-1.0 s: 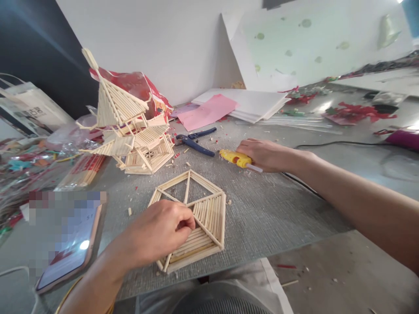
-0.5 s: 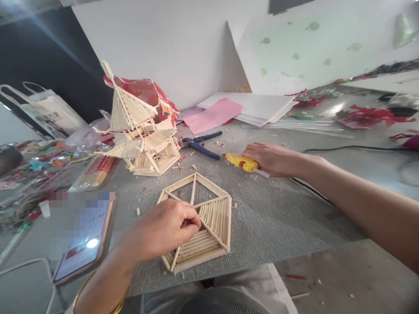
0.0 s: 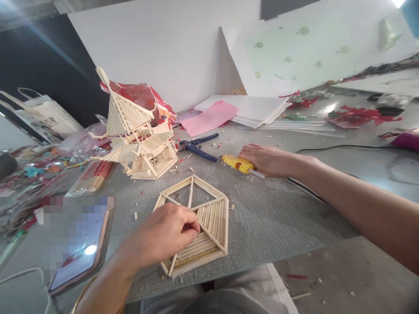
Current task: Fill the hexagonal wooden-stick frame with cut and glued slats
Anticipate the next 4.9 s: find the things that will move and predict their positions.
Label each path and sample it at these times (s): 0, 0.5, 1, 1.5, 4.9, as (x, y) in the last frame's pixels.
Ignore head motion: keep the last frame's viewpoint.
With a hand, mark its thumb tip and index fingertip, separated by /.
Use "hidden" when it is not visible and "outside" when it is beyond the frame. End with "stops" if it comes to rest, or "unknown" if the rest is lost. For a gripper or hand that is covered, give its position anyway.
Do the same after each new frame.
hexagonal wooden-stick frame: (191, 210) (191, 210) (191, 210) (191, 210) (196, 246)
left hand: (191, 231)/(198, 242) (192, 231)/(198, 240) (194, 230)/(202, 238) (144, 225)/(145, 222) unknown
right hand: (245, 168)/(246, 167) (245, 169)/(246, 167) (247, 168)/(246, 167) (231, 165)/(229, 167) (213, 221)/(203, 217)

